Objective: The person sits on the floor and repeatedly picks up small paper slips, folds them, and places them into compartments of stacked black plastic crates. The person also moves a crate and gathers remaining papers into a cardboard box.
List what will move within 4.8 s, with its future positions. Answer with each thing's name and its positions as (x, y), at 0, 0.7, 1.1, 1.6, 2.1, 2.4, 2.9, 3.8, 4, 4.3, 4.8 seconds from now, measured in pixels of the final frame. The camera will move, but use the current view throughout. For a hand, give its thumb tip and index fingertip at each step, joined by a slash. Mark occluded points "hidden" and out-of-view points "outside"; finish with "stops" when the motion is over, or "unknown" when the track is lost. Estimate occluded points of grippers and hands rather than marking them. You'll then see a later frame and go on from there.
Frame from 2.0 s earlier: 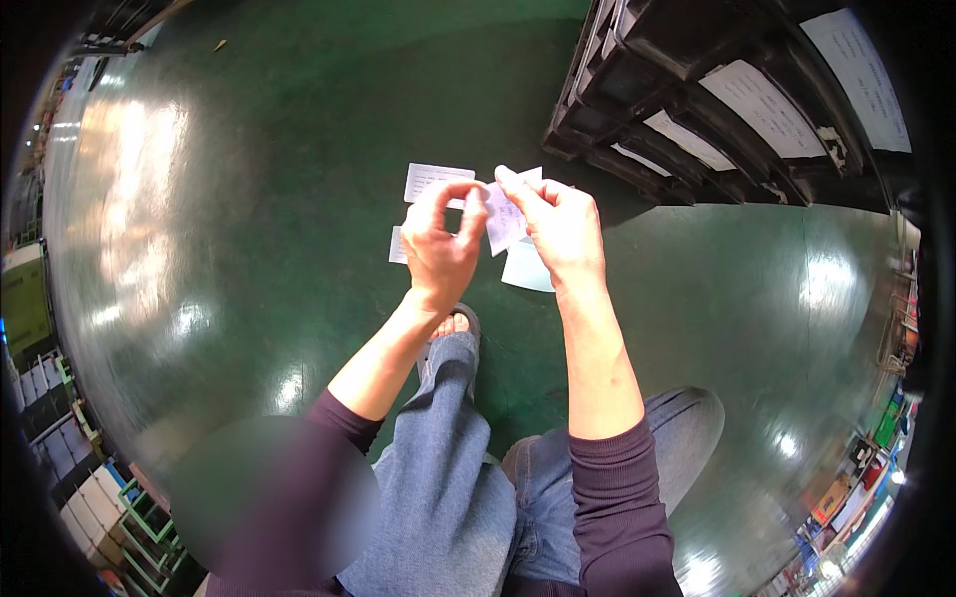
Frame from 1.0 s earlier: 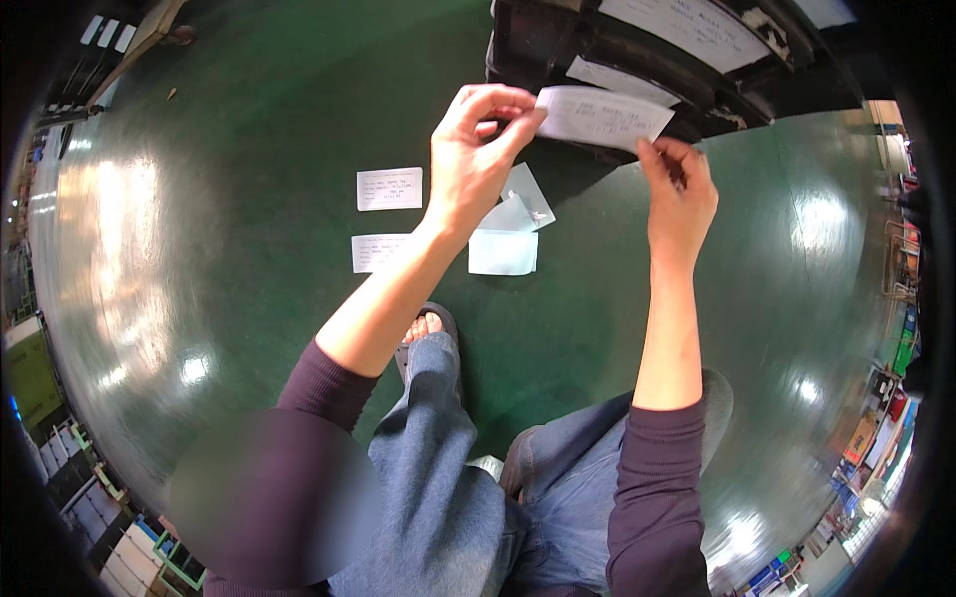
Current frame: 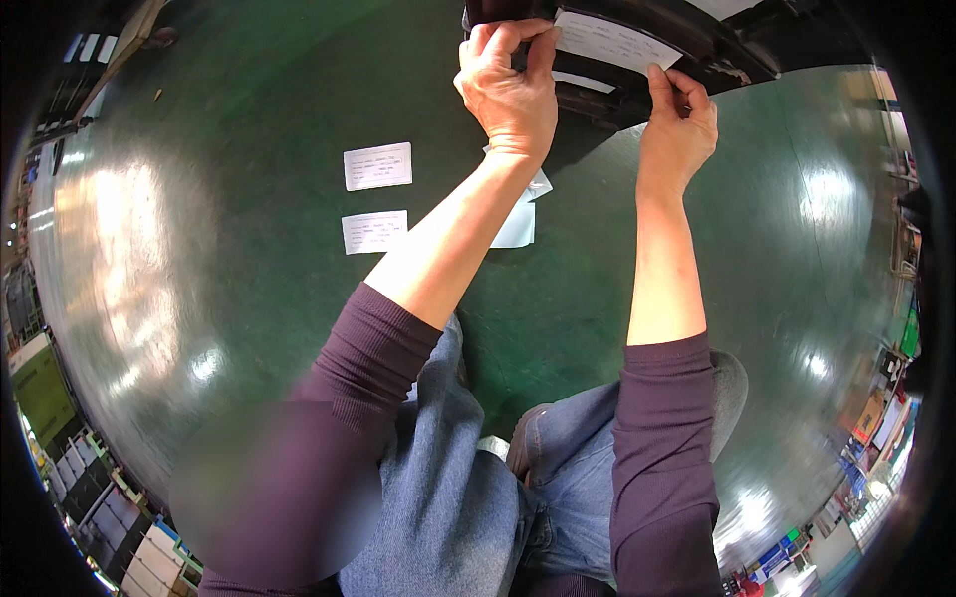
left hand: (551, 37)/(543, 29) (554, 32)/(543, 25) (554, 32)/(545, 28) (555, 36)/(548, 33) (552, 40)/(547, 31) (496, 32)/(493, 11) (351, 103)/(352, 72) (365, 175)/(348, 157) (364, 168)/(344, 163) (350, 159)/(345, 161) (357, 161)/(344, 152)
right hand: (649, 71)/(661, 77) (649, 63)/(658, 75) (649, 61)/(658, 76) (663, 82)/(674, 94) (633, 45)/(642, 53) (636, 44)/(643, 52) (612, 52)/(616, 50) (634, 117)/(654, 93) (613, 164)/(626, 140) (592, 185)/(599, 160) (576, 203)/(578, 183)

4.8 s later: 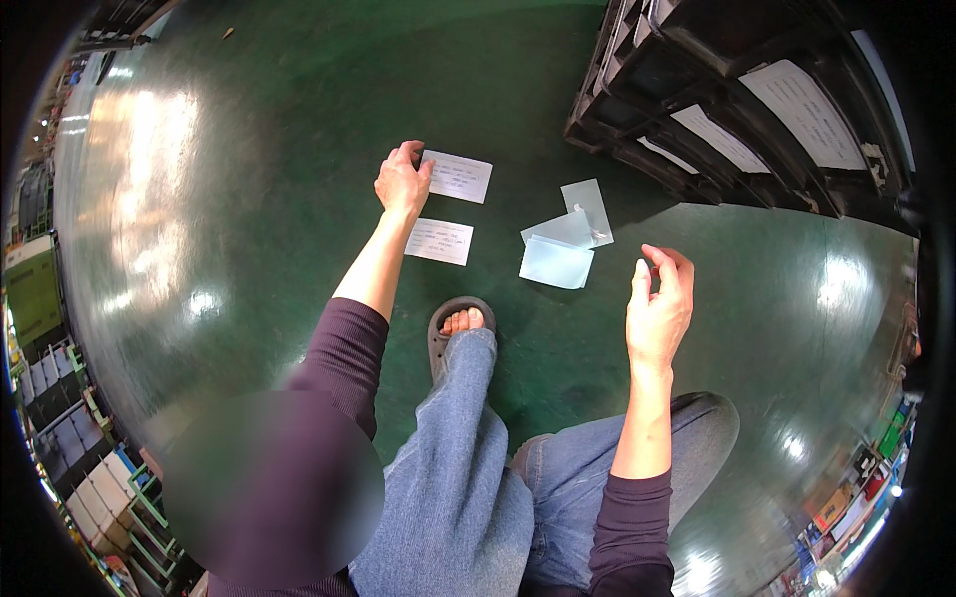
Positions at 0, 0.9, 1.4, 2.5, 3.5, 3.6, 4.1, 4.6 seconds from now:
white handwritten label: (456, 176) (450, 177) (528, 226) (584, 279) (607, 268) stops
left hand: (429, 161)/(418, 149) (421, 152)/(421, 149) (463, 186)/(465, 185) (568, 269)/(573, 254) (576, 276)/(580, 258) stops
right hand: (641, 268)/(647, 250) (634, 268)/(635, 255) (567, 266)/(571, 245) (583, 280)/(572, 268) (596, 278)/(589, 270) stops

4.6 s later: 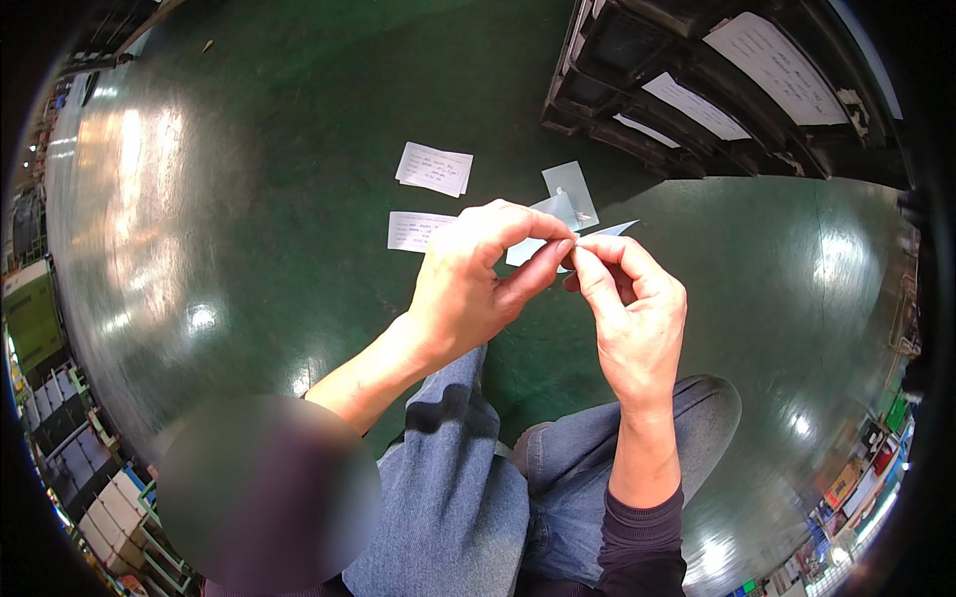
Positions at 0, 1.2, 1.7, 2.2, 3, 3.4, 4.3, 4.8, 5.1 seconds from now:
white handwritten label: (590, 240) (593, 238) (597, 235) (604, 239) (491, 173) (508, 186) (601, 183) (623, 173) (640, 159)
left hand: (558, 253)/(558, 236) (563, 246)/(560, 231) (567, 251)/(564, 233) (576, 254)/(580, 239) (447, 151)/(455, 158) (475, 181)/(475, 172) (557, 189)/(552, 178) (581, 163)/(577, 142) (586, 154)/(570, 125)
right hand: (580, 255)/(572, 247) (581, 253)/(575, 250) (586, 251)/(582, 249) (589, 254)/(587, 250) (571, 277)/(573, 281) (503, 163)/(509, 179) (633, 211)/(641, 211) (647, 208)/(653, 211) (655, 202)/(660, 203)

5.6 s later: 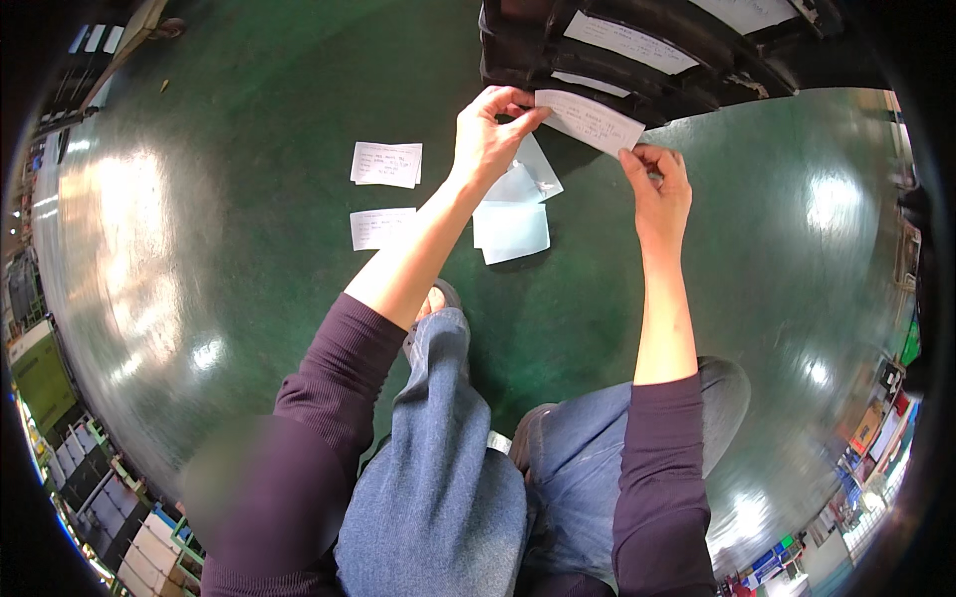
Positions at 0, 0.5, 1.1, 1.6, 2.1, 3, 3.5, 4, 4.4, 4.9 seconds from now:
white handwritten label: (589, 121) (591, 91) (591, 86) (591, 85) (590, 85) (590, 91) (574, 81) (605, 89) (582, 83) (588, 84)
left hand: (544, 115)/(534, 107) (546, 89)/(539, 82) (548, 84)/(537, 75) (549, 81)/(537, 75) (549, 83)/(541, 77) (552, 89)/(545, 85) (543, 92)/(541, 79) (461, 103)/(444, 68) (309, 165)/(299, 145) (354, 164)/(343, 151)
right hand: (623, 154)/(632, 154) (615, 110)/(628, 115) (617, 104)/(627, 108) (617, 100)/(625, 108) (619, 98)/(623, 108) (617, 105)/(613, 120) (584, 87)/(587, 87) (538, 76)/(545, 77) (603, 103)/(606, 97) (616, 120)/(630, 101)

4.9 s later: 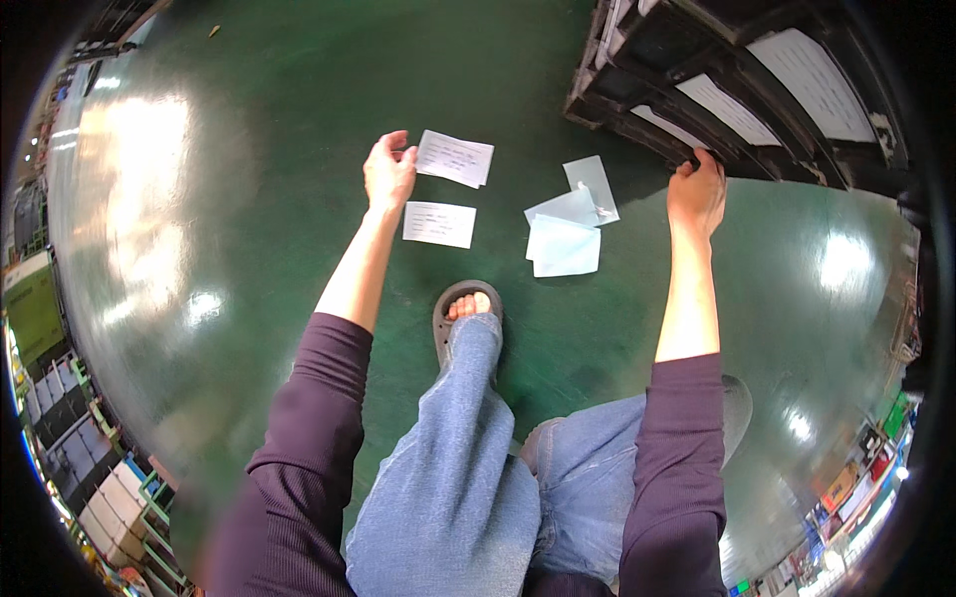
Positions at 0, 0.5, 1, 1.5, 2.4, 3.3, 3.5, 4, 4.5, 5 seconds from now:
white handwritten label: (454, 157) (458, 157) (443, 153) (464, 163) (438, 157) (563, 207) (571, 219) (590, 234) (598, 237) (613, 231)
left hand: (413, 150)/(403, 135) (429, 142)/(418, 139) (410, 139)/(406, 140) (433, 154)/(426, 146) (416, 146)/(413, 141) (558, 252)/(583, 236) (548, 249)/(571, 233) (564, 244)/(564, 227) (570, 242)/(572, 230) (582, 241)/(580, 226)
right hand: (682, 164)/(696, 148) (616, 217)/(639, 182) (587, 238)/(592, 220) (487, 184)/(495, 192) (508, 197)/(524, 173) (599, 227)/(589, 237) (593, 234)/(580, 241) (581, 244)/(574, 242) (588, 245)/(578, 238) (599, 245)/(591, 237)

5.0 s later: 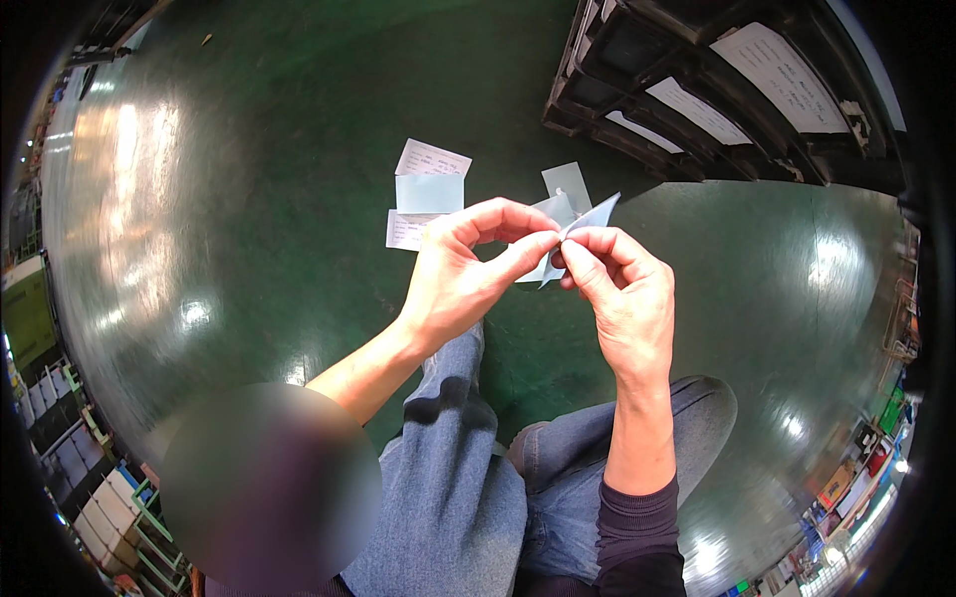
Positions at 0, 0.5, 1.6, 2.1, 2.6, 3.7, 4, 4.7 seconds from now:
white handwritten label: (575, 233) (581, 226) (586, 225) (585, 226) (581, 234) (503, 193) (461, 174) (538, 208)
pale blue backing sheet: hidden hidden hidden hidden hidden (542, 231) (543, 254) (543, 254)
left hand: (549, 244)/(548, 230) (547, 244)/(554, 231) (547, 245)/(550, 229) (550, 245)/(550, 232) (550, 241)/(554, 229) (466, 178)/(471, 184) (434, 172)/(440, 179) (522, 235)/(527, 223)
right hand: (566, 248)/(559, 240) (571, 244)/(566, 240) (569, 247)/(571, 242) (569, 248)/(571, 242) (572, 251)/(573, 244) (560, 260)/(562, 263) (585, 279)/(585, 279) (535, 212)/(543, 223)

